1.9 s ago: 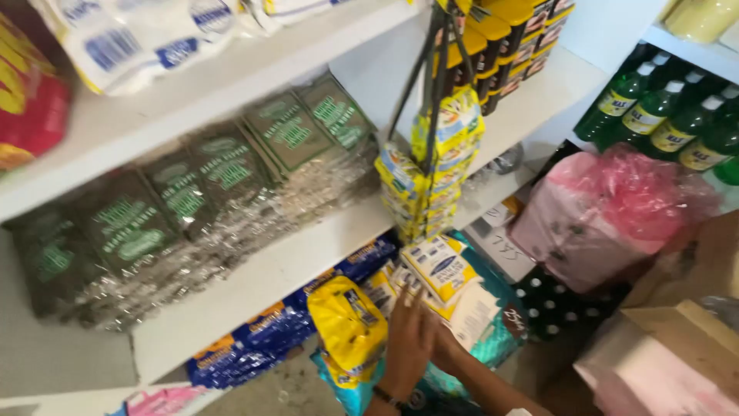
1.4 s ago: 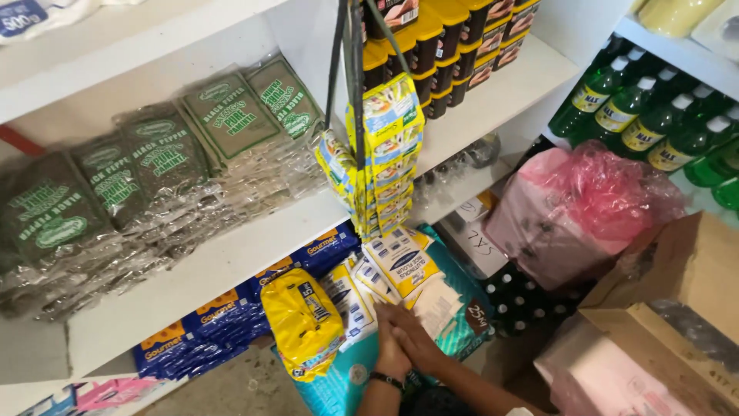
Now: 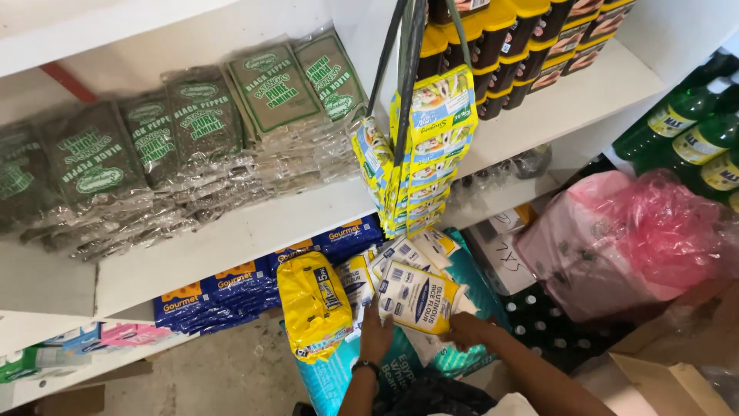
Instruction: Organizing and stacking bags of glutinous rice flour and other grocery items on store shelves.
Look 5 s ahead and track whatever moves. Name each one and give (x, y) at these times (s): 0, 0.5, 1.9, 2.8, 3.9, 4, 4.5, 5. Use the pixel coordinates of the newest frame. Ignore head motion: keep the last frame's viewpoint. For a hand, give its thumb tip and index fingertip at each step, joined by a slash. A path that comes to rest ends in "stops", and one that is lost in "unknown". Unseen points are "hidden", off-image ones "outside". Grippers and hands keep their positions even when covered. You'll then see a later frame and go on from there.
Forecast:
white and yellow glutinous rice flour bag: (417, 298) (395, 294) (405, 284) (391, 304) (347, 325) (336, 333) (254, 395) outside
left hand: (391, 314)/(374, 291) (400, 329)/(400, 341) (408, 327)/(383, 291) (387, 316)/(382, 291) (345, 353)/(354, 317) (340, 367)/(344, 325) (300, 402)/(297, 373) (213, 409)/(162, 398)
right hand: (438, 339)/(455, 347) (436, 274)/(431, 262) (425, 304)/(426, 299) (410, 345)/(405, 312) (397, 344)/(390, 310) (397, 351)/(385, 314) (353, 386)/(360, 365) (337, 373)/(316, 375)

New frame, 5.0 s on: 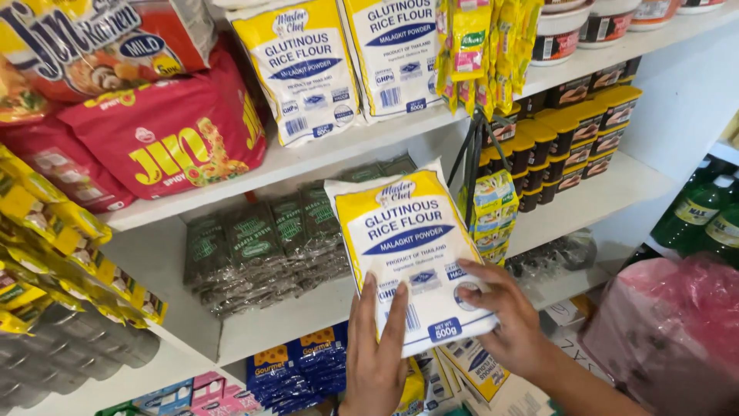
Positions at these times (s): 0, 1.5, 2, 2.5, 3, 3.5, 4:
white and yellow glutinous rice flour bag: (410, 257) outside outside outside outside outside outside
left hand: (400, 329)/(402, 289) outside outside outside outside outside outside
right hand: (466, 316)/(466, 291) outside outside outside outside outside outside

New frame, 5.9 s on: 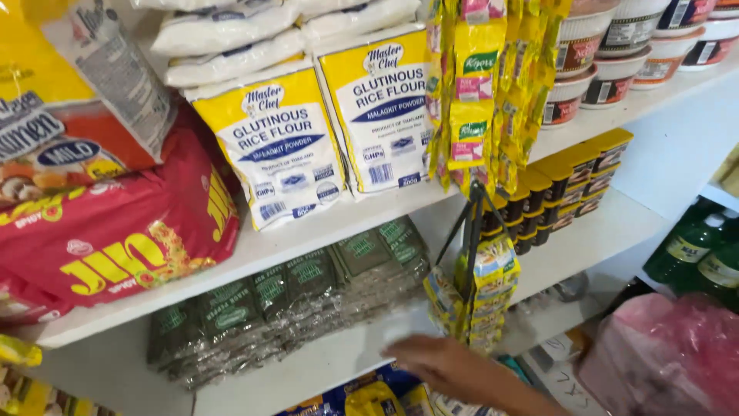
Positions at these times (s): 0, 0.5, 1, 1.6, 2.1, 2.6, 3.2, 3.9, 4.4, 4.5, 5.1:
white and yellow glutinous rice flour bag: hidden (481, 409) (481, 409) outside outside outside outside (451, 407) (438, 392) (442, 394) (431, 393)

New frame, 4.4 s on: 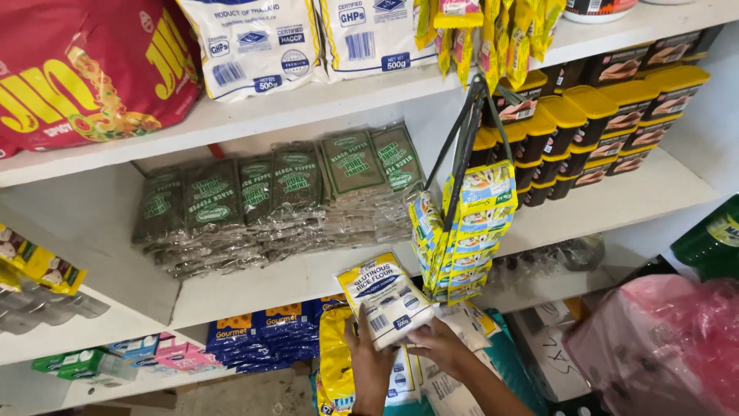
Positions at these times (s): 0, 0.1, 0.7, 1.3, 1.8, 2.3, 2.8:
white and yellow glutinous rice flour bag: (386, 299) (388, 300) (375, 295) (368, 299) (363, 313) (352, 314) (295, 260)
left hand: (397, 346)/(358, 305) (393, 347)/(367, 306) (369, 337)/(358, 311) (361, 337)/(359, 304) (360, 359)/(356, 314) (361, 360)/(346, 325) (328, 346)/(310, 303)
right hand: (411, 333)/(409, 315) (419, 342)/(431, 307) (411, 316)/(409, 300) (395, 334)/(384, 308) (395, 348)/(378, 318) (400, 362)/(400, 344) (396, 341)/(384, 329)

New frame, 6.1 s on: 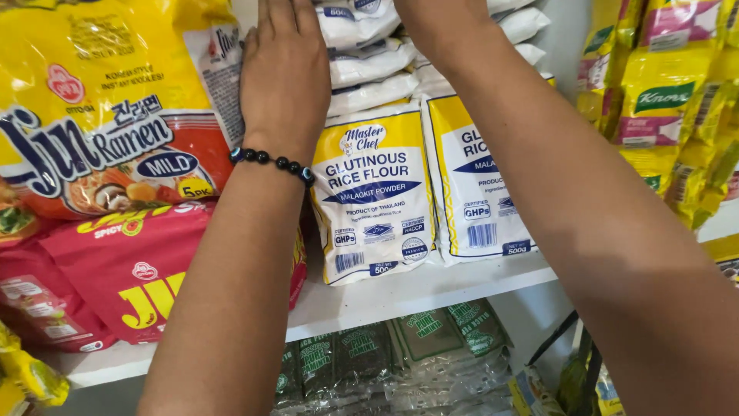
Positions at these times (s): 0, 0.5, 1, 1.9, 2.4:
white and yellow glutinous rice flour bag: (352, 17) (355, 39) hidden hidden hidden
left hand: (304, 42)/outside (303, 45)/(300, 40) (332, 129)/(335, 83) outside outside

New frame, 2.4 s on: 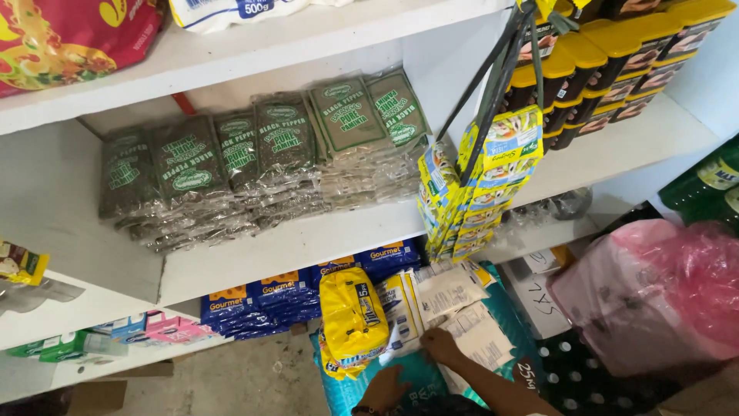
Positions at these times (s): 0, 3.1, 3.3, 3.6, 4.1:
white and yellow glutinous rice flour bag: (400, 314) (423, 320) (419, 309) (407, 302) (396, 291)
left hand: (412, 383)/(403, 362) (421, 336)/(421, 319) (415, 333)/(414, 316) (408, 332)/(406, 305) (399, 335)/(400, 311)
right hand: (420, 336)/(422, 343) (442, 332)/(437, 315) (442, 332)/(434, 306) (446, 335)/(426, 300) (447, 333)/(416, 305)

